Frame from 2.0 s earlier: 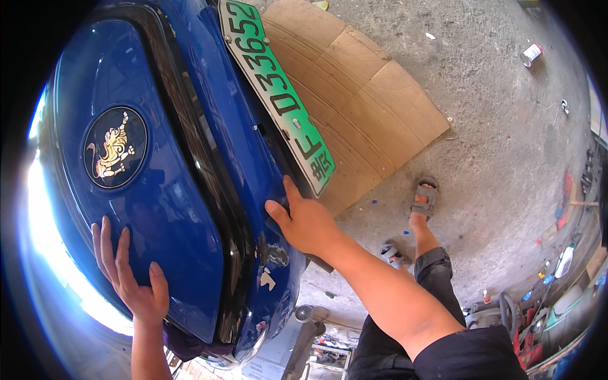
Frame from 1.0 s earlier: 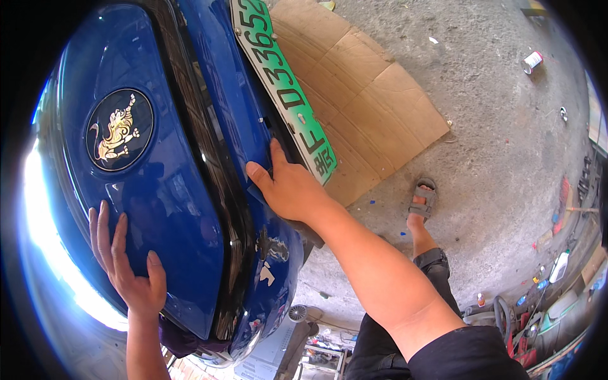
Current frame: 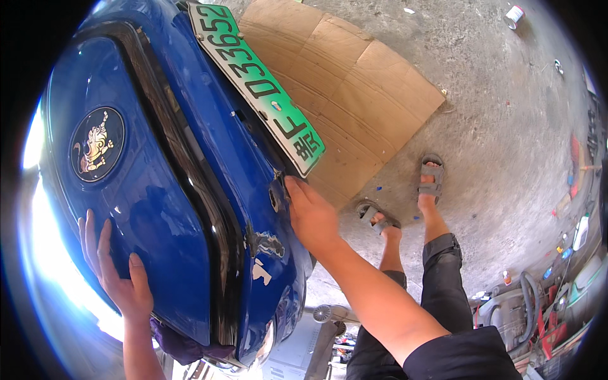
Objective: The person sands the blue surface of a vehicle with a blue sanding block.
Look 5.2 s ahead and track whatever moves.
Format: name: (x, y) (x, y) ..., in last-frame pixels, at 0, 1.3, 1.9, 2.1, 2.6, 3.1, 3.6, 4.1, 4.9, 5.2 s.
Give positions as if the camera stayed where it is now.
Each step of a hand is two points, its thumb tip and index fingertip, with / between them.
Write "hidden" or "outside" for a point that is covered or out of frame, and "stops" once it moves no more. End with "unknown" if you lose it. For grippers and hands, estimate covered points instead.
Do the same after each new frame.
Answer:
blue sanding block: (286, 193) (265, 164) (262, 168) (256, 155) (286, 178) (312, 198) (294, 189) (282, 174) (306, 194) (323, 188)
right hand: (296, 200)/(290, 180) (270, 184)/(274, 160) (263, 176)/(269, 157) (261, 171)/(266, 156) (265, 175)/(269, 159) (315, 204)/(318, 187) (280, 174)/(283, 169) (268, 166)/(285, 152) (294, 184)/(310, 180) (312, 188)/(326, 186)

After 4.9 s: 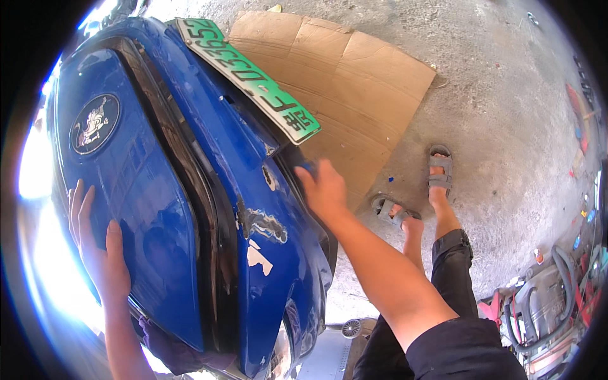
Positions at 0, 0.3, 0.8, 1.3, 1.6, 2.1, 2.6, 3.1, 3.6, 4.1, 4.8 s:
blue sanding block: (307, 179) (324, 171) (282, 159) (282, 150) (274, 150) (277, 151) (290, 148) (310, 181) (282, 169) (274, 166) (277, 160)
left hand: (109, 220)/(89, 187) (107, 219)/(86, 187) (102, 229)/(76, 199) (107, 229)/(78, 197) (105, 230)/(78, 199) (109, 222)/(83, 190) (106, 222)/(80, 194) (108, 223)/(87, 191) (115, 226)/(98, 192) (120, 231)/(103, 196) (119, 229)/(103, 195)
right hand: (292, 168)/(310, 165) (312, 171)/(328, 170) (267, 164)/(283, 140) (264, 161)/(278, 128) (257, 169)/(273, 125) (266, 160)/(275, 125) (271, 157)/(277, 135) (302, 178)/(307, 169) (275, 170)/(271, 163) (270, 164)/(276, 154) (274, 165)/(277, 155)

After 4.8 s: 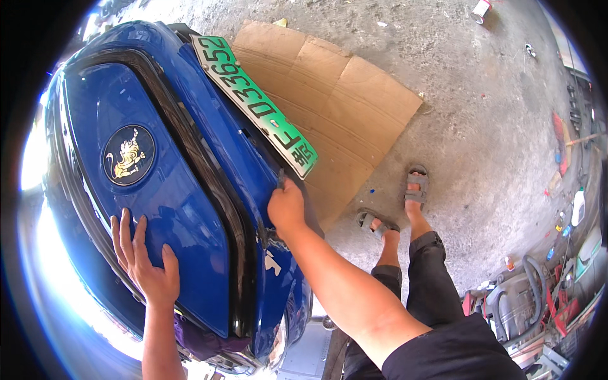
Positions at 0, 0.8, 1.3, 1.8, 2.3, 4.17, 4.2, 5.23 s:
blue sanding block: (281, 182) (310, 212) (277, 235) (260, 235) (251, 237) (283, 205) (283, 209) (283, 233)
left hand: (158, 246)/(141, 219) (146, 238)/(132, 211) stops
right hand: (280, 187)/(281, 178) (312, 214)/(315, 207) (283, 240)/(286, 217) (265, 237)/(271, 204) (260, 236)/(267, 202) (274, 216)/(276, 190) (276, 220)/(278, 196) (273, 236)/(282, 209)

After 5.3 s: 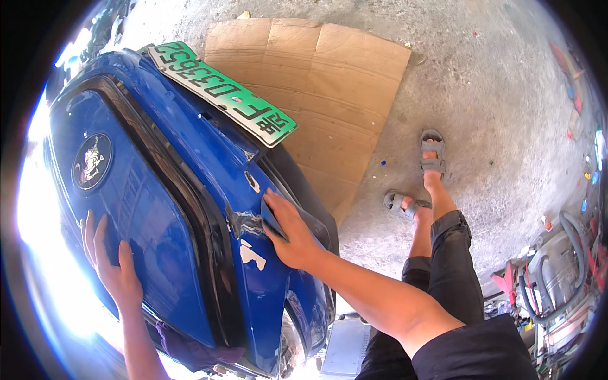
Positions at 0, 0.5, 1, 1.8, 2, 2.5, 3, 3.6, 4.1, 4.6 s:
blue sanding block: (272, 218) (254, 196) (249, 235) (231, 193) (245, 222) (258, 199) (277, 184) (241, 171) (245, 182) (248, 185)
right hand: (261, 226)/(265, 191) (254, 216)/(260, 180) (250, 236)/(254, 192) (241, 221)/(243, 174) (247, 235)/(247, 189) (251, 209)/(253, 178) (274, 197)/(277, 180) (260, 192)/(243, 166) (266, 200)/(246, 172) (269, 202)/(250, 171)

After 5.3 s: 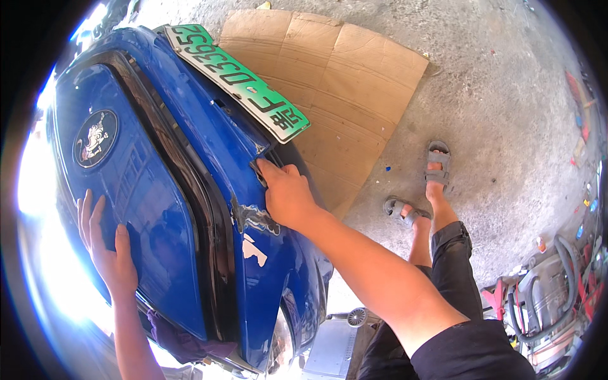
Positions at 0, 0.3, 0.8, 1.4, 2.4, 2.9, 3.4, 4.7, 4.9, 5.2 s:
blue sanding block: (258, 171) (258, 172) (258, 170) (256, 173) (270, 175) (234, 185) (240, 202) (268, 236) (265, 241) (263, 252)
left hand: (115, 225)/(99, 198) (113, 226)/(98, 198) (113, 226)/(97, 198) (109, 227)/(95, 198) (109, 225)/(94, 198) (108, 223)/(94, 195) (109, 226)/(94, 200) (124, 217)/(104, 190) (125, 214)/(105, 188) (129, 218)/(109, 191)
right hand: (271, 198)/(262, 168) (274, 195)/(262, 166) (270, 190)/(262, 164) (270, 197)/(260, 168) (272, 193)/(275, 168) (239, 208)/(242, 175) (255, 218)/(251, 184) (251, 221)/(260, 211) (250, 221)/(269, 214) (247, 227)/(268, 222)

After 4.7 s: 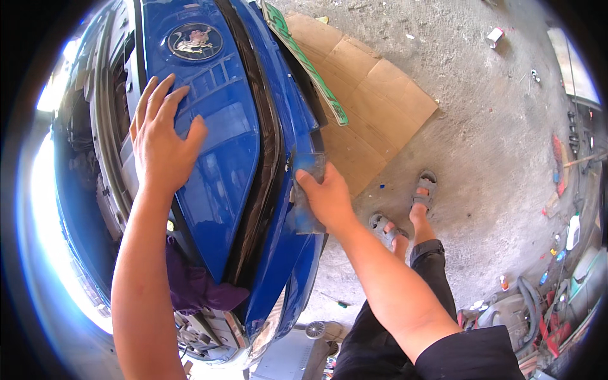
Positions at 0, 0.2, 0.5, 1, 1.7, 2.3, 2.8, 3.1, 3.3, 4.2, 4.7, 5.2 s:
blue sanding block: (308, 193) (301, 198) (297, 207) (306, 170) (296, 183) (290, 205) (303, 184) (294, 215) (304, 185) (300, 187) (305, 152) (301, 175)
right hand: (300, 174)/(305, 172) (297, 175)/(310, 177) (292, 180)/(309, 182) (296, 163)/(314, 168) (291, 169)/(308, 171) (286, 183)/(304, 184) (294, 171)/(311, 175) (287, 195)/(305, 192) (296, 168)/(312, 168) (291, 169)/(306, 165) (293, 140)/(309, 139) (288, 153)/(304, 152)

